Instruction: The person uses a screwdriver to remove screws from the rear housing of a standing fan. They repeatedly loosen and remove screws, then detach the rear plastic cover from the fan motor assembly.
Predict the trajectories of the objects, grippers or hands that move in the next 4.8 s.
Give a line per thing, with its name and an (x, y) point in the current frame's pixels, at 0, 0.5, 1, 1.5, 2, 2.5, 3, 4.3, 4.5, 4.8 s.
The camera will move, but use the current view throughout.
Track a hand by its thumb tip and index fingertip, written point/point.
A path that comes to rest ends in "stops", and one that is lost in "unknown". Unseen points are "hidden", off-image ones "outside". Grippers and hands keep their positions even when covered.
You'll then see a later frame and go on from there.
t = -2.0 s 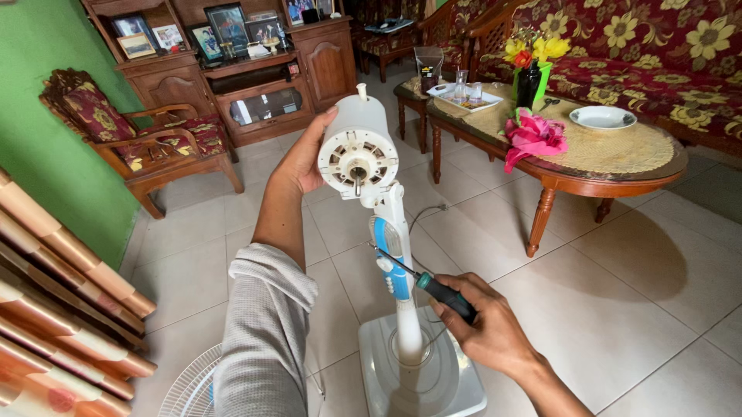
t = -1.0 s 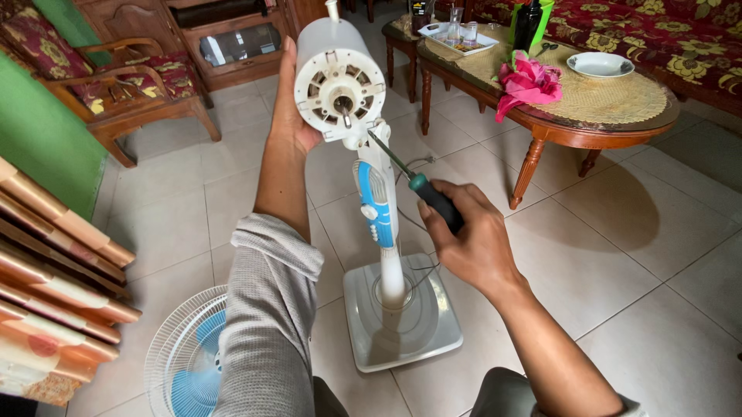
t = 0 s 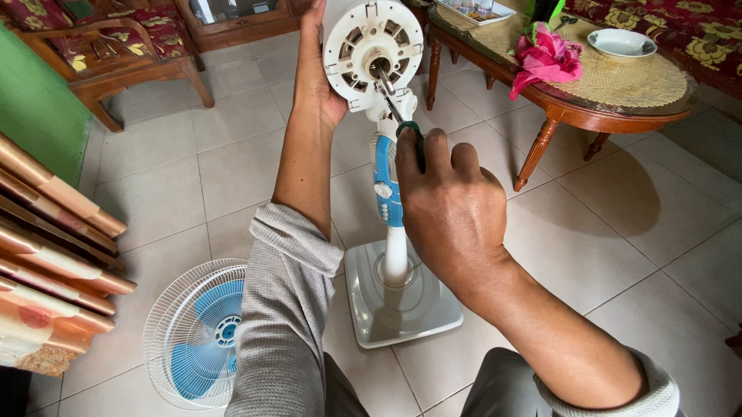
right hand: (427, 175)/(415, 131) (410, 154)/(430, 135) (417, 158)/(436, 149) (411, 157)/(437, 140) (428, 170)/(430, 148) (412, 167)/(434, 137) (408, 168)/(446, 130) (414, 170)/(446, 144) (421, 174)/(429, 151) (417, 167)/(440, 139)

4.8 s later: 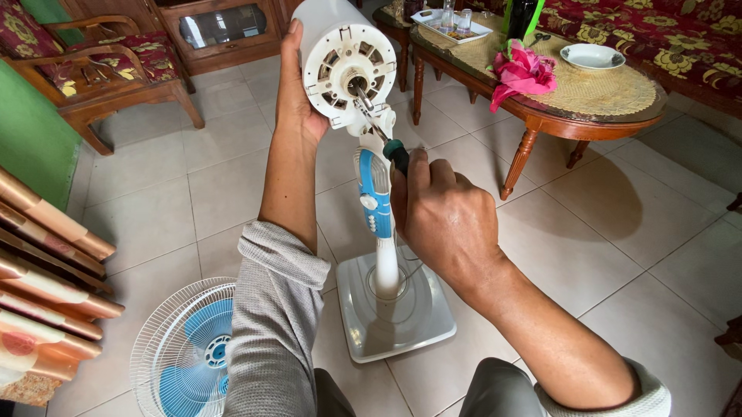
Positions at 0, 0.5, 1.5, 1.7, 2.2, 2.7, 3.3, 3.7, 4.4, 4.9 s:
green and black screwdriver: (394, 149) (395, 146) (386, 148) (382, 145) (379, 147) (381, 150) (377, 149) (381, 150) (376, 151) (379, 156)
left hand: (295, 29)/(325, 28) (272, 87)/(295, 93) (345, 105)/(364, 104) stops
right hand: (398, 181)/(419, 153) (399, 168)/(425, 150) (383, 182)/(412, 167) (392, 180)/(404, 154) (390, 183)/(396, 154) (388, 188)/(397, 149) (389, 189)/(396, 152) (383, 183)/(400, 146) (382, 189)/(395, 146) (376, 192)/(400, 161)

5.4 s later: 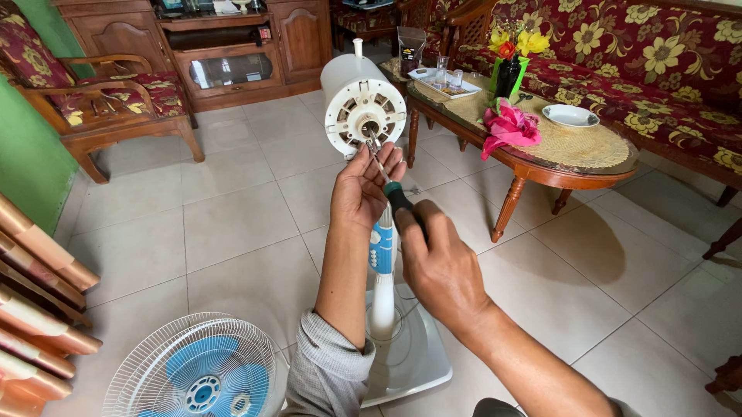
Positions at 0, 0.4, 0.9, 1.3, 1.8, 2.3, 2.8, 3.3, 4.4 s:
green and black screwdriver: (394, 191) (390, 196) (399, 206) (405, 222) (432, 254) (461, 221) (445, 171) (436, 165) (427, 159)
left hand: (362, 146)/(376, 146) (363, 146)/(377, 148) (369, 147)/(377, 146) (367, 147)/(375, 145) (367, 175)/(375, 172) (367, 189)/(367, 192) (317, 157)/(341, 162) (298, 98)/(337, 141) (316, 96)/(354, 132)
right hand: (411, 238)/(404, 208) (382, 243)/(387, 223) (409, 265)/(395, 243) (419, 279)/(406, 260) (442, 295)/(447, 283) (482, 254)/(492, 239) (462, 206)/(480, 185) (450, 199)/(470, 175) (446, 199)/(439, 162)

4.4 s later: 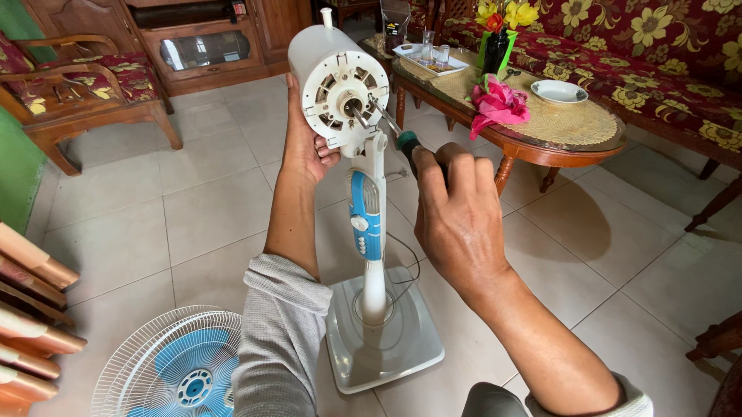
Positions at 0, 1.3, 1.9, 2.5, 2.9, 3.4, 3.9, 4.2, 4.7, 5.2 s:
left hand: (286, 75)/(330, 114) (366, 108)/(385, 103) (361, 112)/(384, 97) (358, 113)/(375, 105) (354, 121)/(383, 99) (352, 121)/(381, 102) (349, 119)/(382, 100) (351, 120)/(383, 101) stops
right hand: (430, 184)/(419, 145) (423, 200)/(421, 162) (404, 193)/(418, 157) (410, 181)/(418, 148) (411, 180)/(424, 152) (411, 177)/(430, 157) (408, 184)/(422, 146) (403, 180)/(434, 146) (399, 190)/(422, 158) (408, 179)/(416, 151)

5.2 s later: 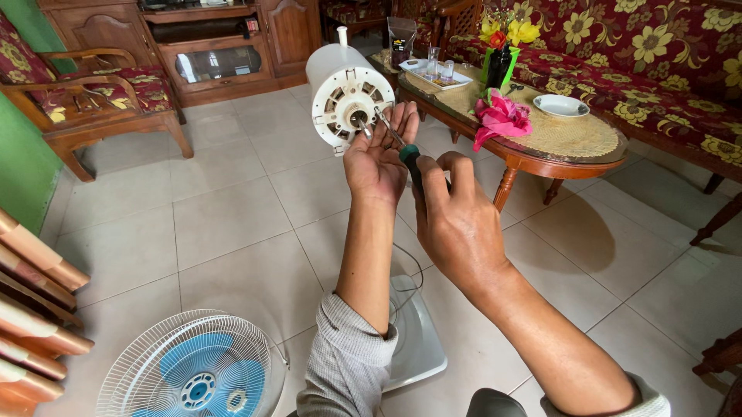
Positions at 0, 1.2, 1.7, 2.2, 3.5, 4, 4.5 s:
green and black screwdriver: (409, 154) (407, 147) (412, 148) (411, 146) (430, 150) (407, 135) (435, 130)
left hand: (365, 125)/(391, 111) (363, 125)/(391, 108) (361, 124)/(390, 109) (363, 123)/(390, 106) (364, 128)/(387, 120) (364, 131)/(385, 125) (369, 138)/(384, 137)
right hand: (416, 183)/(424, 157) (429, 180)/(422, 152) (406, 180)/(438, 160) (409, 176)/(443, 150) (432, 181)/(456, 158) (418, 161)/(432, 141) (448, 154)/(459, 129)

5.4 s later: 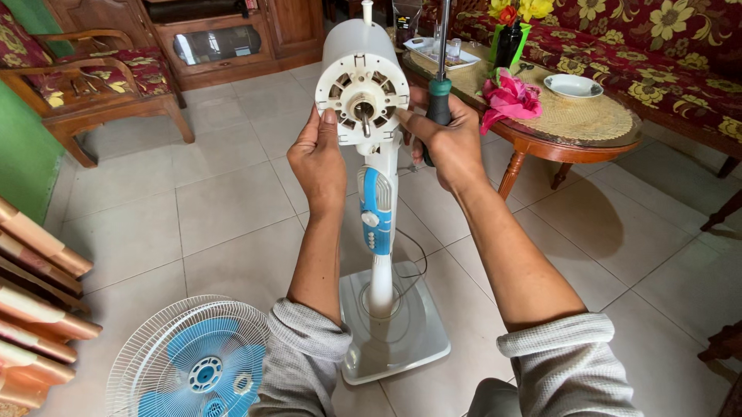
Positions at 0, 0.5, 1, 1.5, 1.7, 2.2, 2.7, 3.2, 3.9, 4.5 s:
green and black screwdriver: (439, 89) (452, 93) (451, 130) (426, 118) (417, 117) (381, 115) (381, 120) (388, 127) (392, 118) (384, 104)
left hand: (330, 112)/(323, 101) (337, 120)/(326, 117) (332, 129)/(345, 148) (337, 114)/(373, 125) (341, 109)/(379, 122) (368, 111)/(388, 140) (368, 107)/(404, 111) (374, 120)/(398, 117) (352, 120)/(401, 132) (311, 119)/(389, 122)
right hand: (401, 116)/(403, 97) (419, 112)/(434, 109) (460, 152)/(473, 127) (432, 141)/(449, 119) (426, 143)/(440, 126) (401, 163)/(392, 135) (399, 165)/(428, 126) (400, 191)/(425, 138) (427, 177)/(417, 139) (399, 147)/(413, 100)

